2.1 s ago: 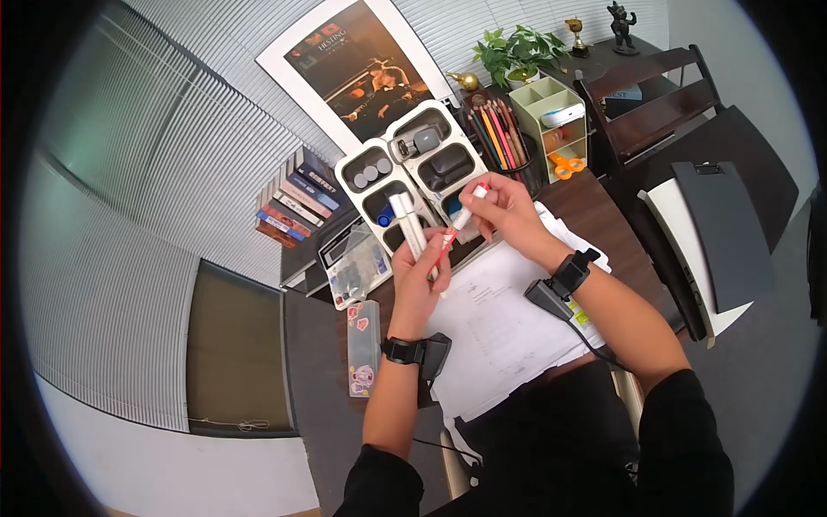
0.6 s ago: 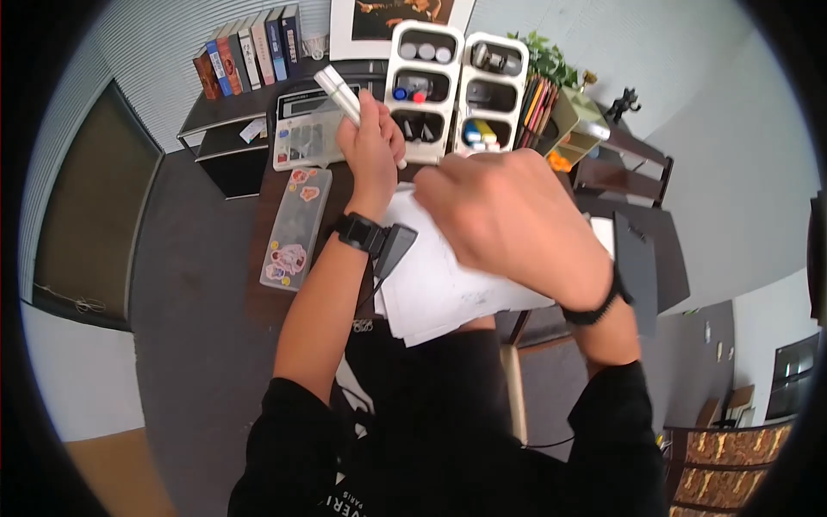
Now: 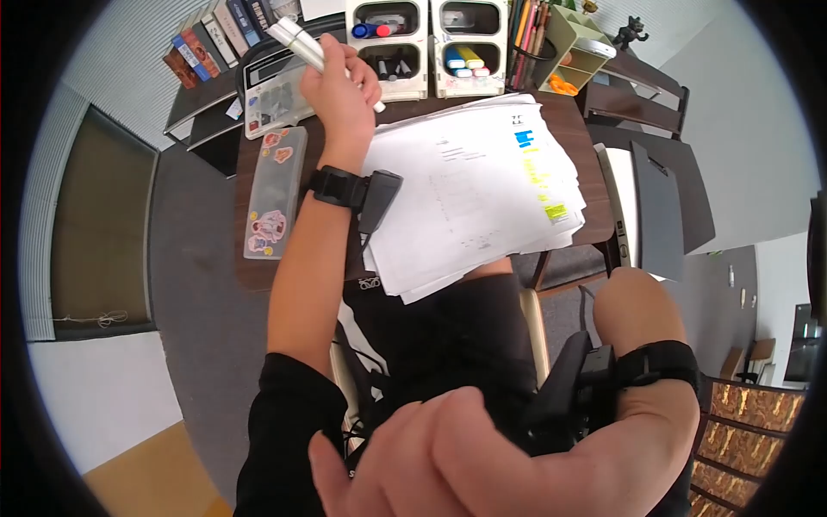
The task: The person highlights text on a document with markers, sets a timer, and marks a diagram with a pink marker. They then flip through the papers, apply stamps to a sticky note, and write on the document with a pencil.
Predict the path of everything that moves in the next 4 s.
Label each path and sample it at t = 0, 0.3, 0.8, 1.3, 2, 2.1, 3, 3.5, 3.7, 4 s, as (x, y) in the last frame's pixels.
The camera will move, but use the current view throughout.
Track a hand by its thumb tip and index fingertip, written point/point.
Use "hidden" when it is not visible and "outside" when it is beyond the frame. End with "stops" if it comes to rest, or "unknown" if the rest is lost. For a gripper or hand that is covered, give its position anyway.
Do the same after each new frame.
gray pen with blue end: (317, 50) (325, 52) (348, 37) (443, 62) (417, 24) (412, 28) (404, 75) (490, 18) (448, 33) (410, 59)
white pen: (310, 56) (316, 60) (339, 41) (431, 64) (294, 72) (294, 72) (297, 66) (301, 66) stops
left hand: (324, 34)/(351, 55) (327, 35)/(350, 56) (361, 30)/(383, 56) (453, 69)/(457, 107) (308, 51)/(337, 70) (308, 51)/(336, 69) (317, 47)/(341, 68) unknown
right hand: (408, 432)/(371, 416) (420, 419)/(404, 392) (470, 335)/(459, 300) (449, 38)/(447, 22) (434, 10)/(442, 0) (422, 23)/(428, 11) (420, 91)/(412, 77) (530, 4)/(530, 2) (483, 19)/(488, 13) (426, 72)/(421, 55)

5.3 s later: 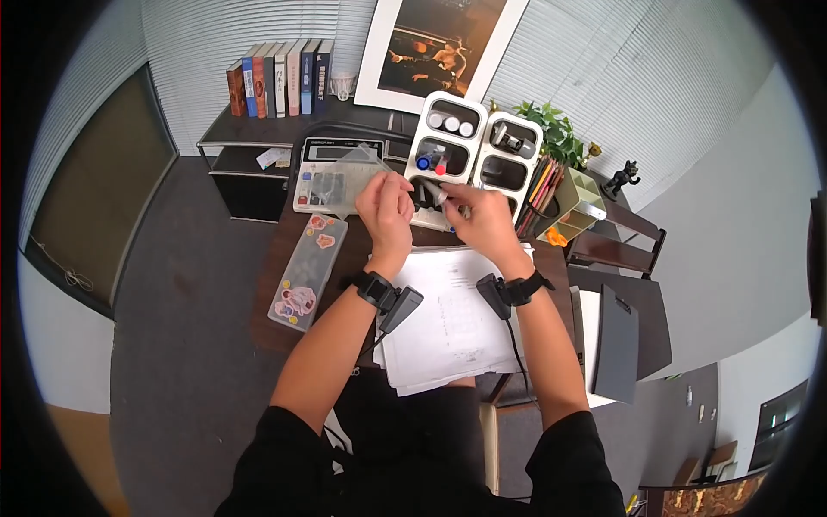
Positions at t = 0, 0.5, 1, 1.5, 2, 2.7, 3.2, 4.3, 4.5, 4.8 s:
gray self-inking stamp: (510, 140) (510, 140) (510, 140) (510, 140) (526, 148) (515, 143) stops
left hand: (391, 173)/(406, 191) (403, 176)/(416, 195) (412, 179)/(424, 198) (412, 179)/(423, 197) (413, 179)/(424, 197) (412, 179)/(423, 198) (408, 179)/(419, 196) (394, 174)/(407, 190) (397, 175)/(408, 191) (407, 173)/(415, 171)
right hand: (452, 202)/(451, 186) (517, 200)/(521, 190) (502, 216)/(508, 202) (518, 161)/(532, 138) (528, 162)/(536, 140) (527, 166)/(537, 145) (534, 187)/(538, 186) (550, 216)/(546, 222) (567, 214)/(562, 220) (556, 212)/(553, 212)

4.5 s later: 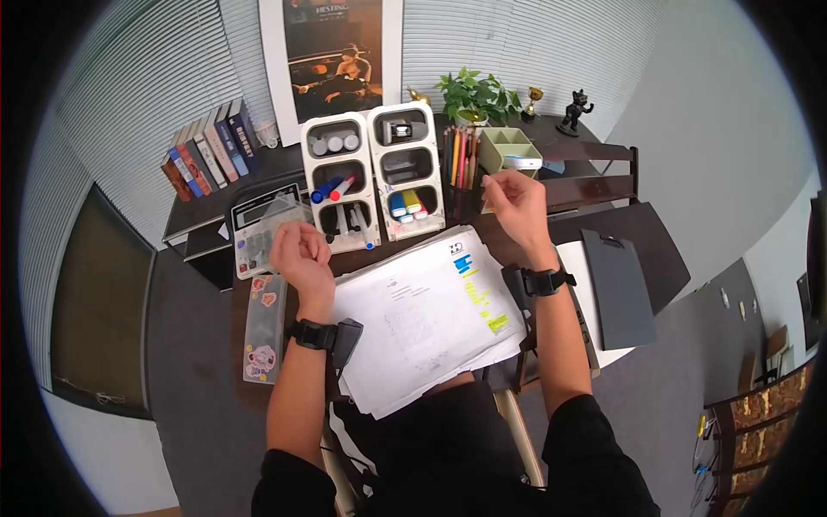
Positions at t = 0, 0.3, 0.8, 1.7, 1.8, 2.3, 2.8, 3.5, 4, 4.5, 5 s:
red-capped marker: (341, 189) (341, 189) (341, 189) (354, 190) (352, 191) (346, 190) (354, 191) (358, 185) stops
blue marker: (324, 191) (324, 191) (324, 191) (328, 198) (329, 198) (331, 202) (337, 196) (346, 186) stops
left hand: (290, 222)/(306, 231) (299, 215)/(306, 210) (340, 214)/(320, 187) (367, 204)/(371, 188) (365, 203)/(368, 187) (354, 201)/(353, 187) (358, 203)/(356, 177) (287, 220)/(263, 217) (313, 219)/(311, 209) (319, 222)/(324, 214) (324, 223)/(329, 216)
right hand: (486, 182)/(485, 189) (469, 185)/(468, 186) (486, 193)/(483, 193) (492, 198)/(493, 199) (491, 198)/(493, 199) (485, 197)/(484, 196) (486, 193)/(484, 192) (484, 194)/(481, 191) (481, 198)/(478, 194) (497, 165)/(496, 165) (467, 131)/(477, 115)

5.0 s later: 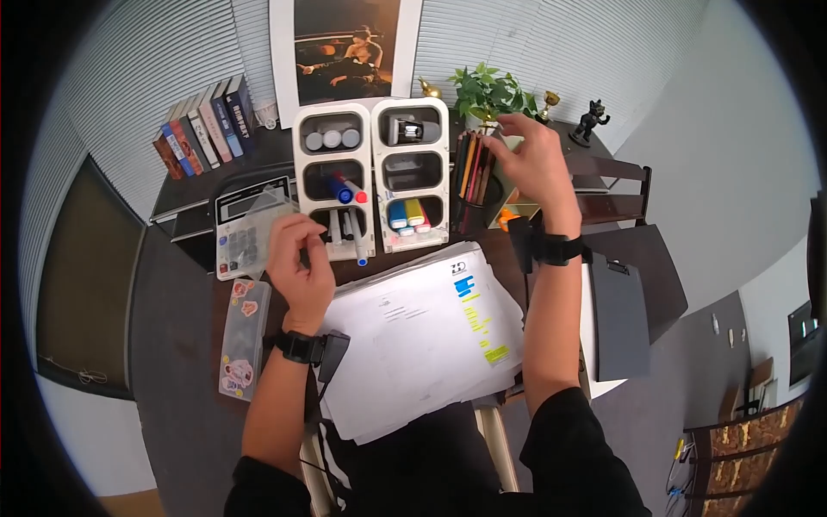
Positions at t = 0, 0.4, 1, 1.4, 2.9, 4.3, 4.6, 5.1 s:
bunch of colored pencils: (476, 167) (474, 167) (468, 155) (470, 152) (471, 152) (481, 145) (479, 146) (471, 158)
left hand: (312, 234)/(318, 228) (319, 240)/(325, 236) (320, 239)/(326, 235) (320, 239)/(327, 236) (325, 244)/(333, 241) stops
right hand: (488, 140)/(501, 123) (473, 146)/(496, 113) (453, 159)/(491, 116) (458, 157)/(479, 127) (461, 158)/(480, 138) (472, 143)/(490, 123) (471, 145)/(488, 125) (462, 145)/(490, 126)

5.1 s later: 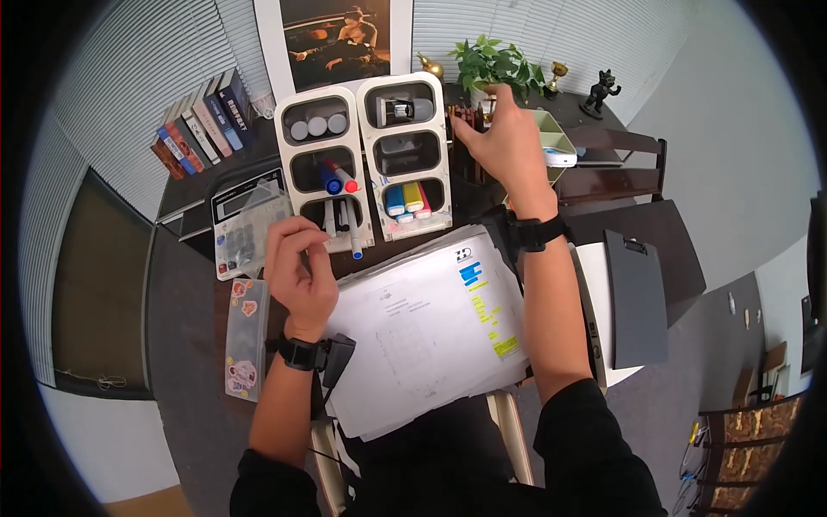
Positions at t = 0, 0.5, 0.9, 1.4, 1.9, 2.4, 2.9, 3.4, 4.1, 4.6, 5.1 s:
white digital timer with blue buttons: (558, 158) (558, 158) (558, 158) (554, 151) (556, 142) (560, 122) (385, 174) (342, 209) (366, 213) (371, 217) (372, 218)
right hand: (460, 122)/(489, 98) (586, 105)/(590, 106) (565, 172)/(573, 147) (568, 164)/(570, 148) (567, 140)/(569, 138) (573, 116)/(570, 121) (419, 185)/(400, 156) (373, 222)/(348, 170) (386, 195)/(358, 181) (385, 191)/(364, 179) (382, 192)/(367, 177)

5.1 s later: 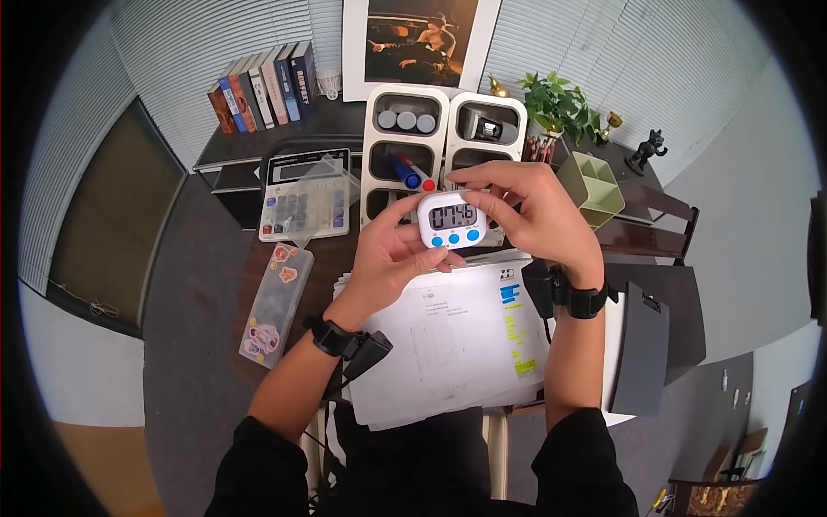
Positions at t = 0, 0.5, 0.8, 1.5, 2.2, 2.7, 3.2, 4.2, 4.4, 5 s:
white digital timer with blue buttons: (452, 220) (451, 221) (452, 221) (452, 219) (450, 218) (450, 230) (450, 238) (421, 216) (418, 216) (425, 220)
left hand: (441, 247)/(432, 193) (442, 250)/(430, 190) (443, 250)/(431, 192) (441, 249)/(431, 194) (438, 248)/(429, 190) (423, 242)/(442, 209) (414, 239)/(467, 259) (417, 258)/(439, 215) stops
right hand: (472, 199)/(460, 182) (472, 201)/(463, 181) (472, 202)/(464, 179) (466, 251)/(450, 193) (467, 249)/(452, 191) (460, 245)/(456, 191) (459, 197)/(463, 211) (442, 242)/(456, 204) (437, 242)/(454, 204) (444, 240)/(464, 210)

